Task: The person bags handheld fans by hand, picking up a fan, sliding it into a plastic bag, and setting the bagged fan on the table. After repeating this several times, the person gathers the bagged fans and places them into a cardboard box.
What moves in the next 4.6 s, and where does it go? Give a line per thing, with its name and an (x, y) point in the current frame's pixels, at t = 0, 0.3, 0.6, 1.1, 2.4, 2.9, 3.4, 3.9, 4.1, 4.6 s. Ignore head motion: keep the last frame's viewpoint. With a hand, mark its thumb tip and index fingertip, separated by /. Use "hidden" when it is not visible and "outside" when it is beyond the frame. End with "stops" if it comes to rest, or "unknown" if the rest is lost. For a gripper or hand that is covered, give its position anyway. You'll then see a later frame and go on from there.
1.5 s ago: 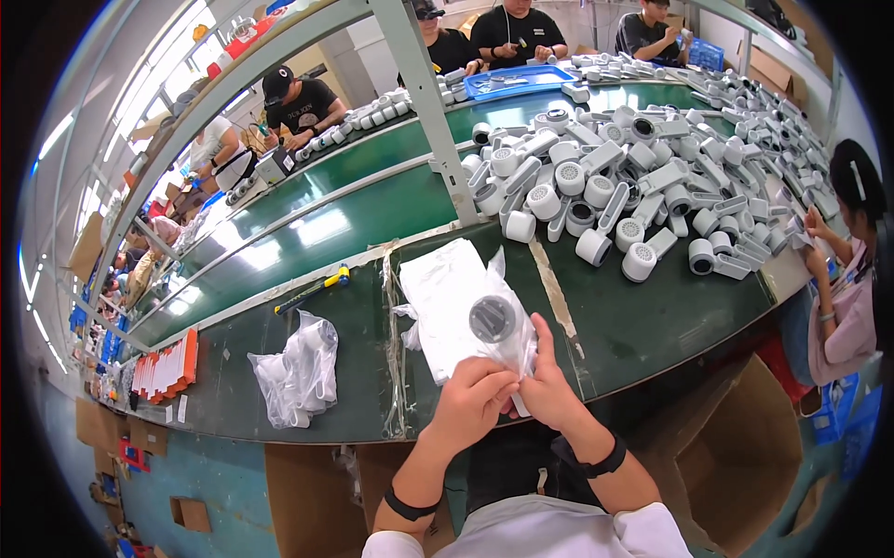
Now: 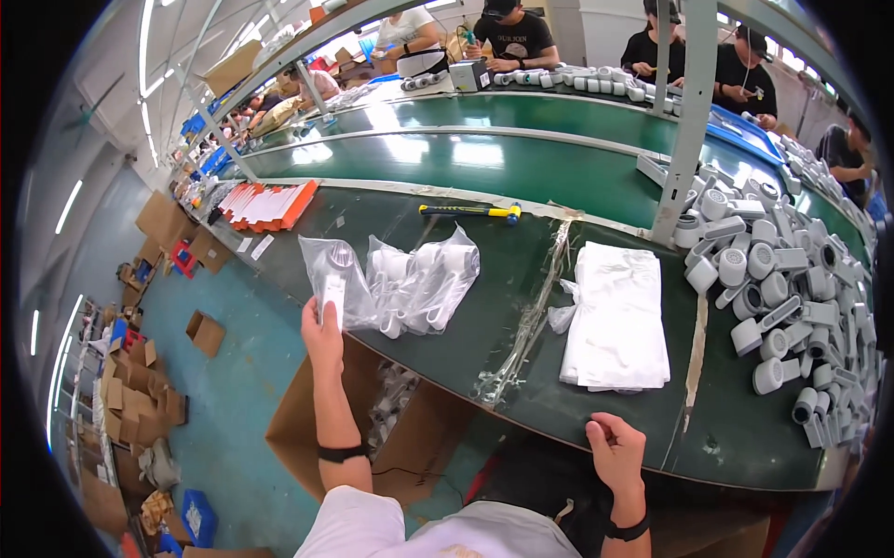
handheld fan in clear plastic bag: (337, 279) (351, 277) stops
left hand: (331, 302)/(326, 296) (350, 296)/(336, 289) (334, 303)/(332, 295) (347, 310)/(345, 299) (347, 315)/(340, 299) (340, 304)/(339, 300) (343, 314)/(338, 308) (332, 322)/(333, 321) stops

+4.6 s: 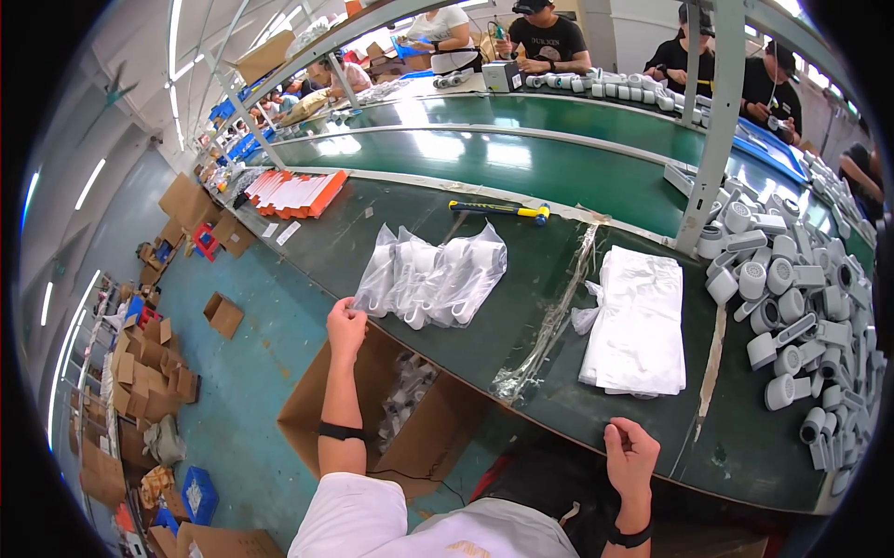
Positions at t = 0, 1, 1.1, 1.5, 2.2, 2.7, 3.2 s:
white handheld fan: (785, 391) (785, 391) (785, 391) (785, 391) (775, 412) (692, 412) (689, 408)
left hand: (361, 312)/(357, 303) (382, 311)/(355, 289) (385, 313)/(356, 282) (368, 302)/(343, 276) (620, 367)/(620, 358) (636, 364)/(639, 349) (640, 358)/(645, 344)
right hand: (610, 427)/(613, 422) (614, 428)/(617, 422) (610, 432)/(615, 425) (775, 436)/(793, 420) (770, 437)/(786, 408) (651, 425)/(661, 416) (654, 423)/(661, 413)

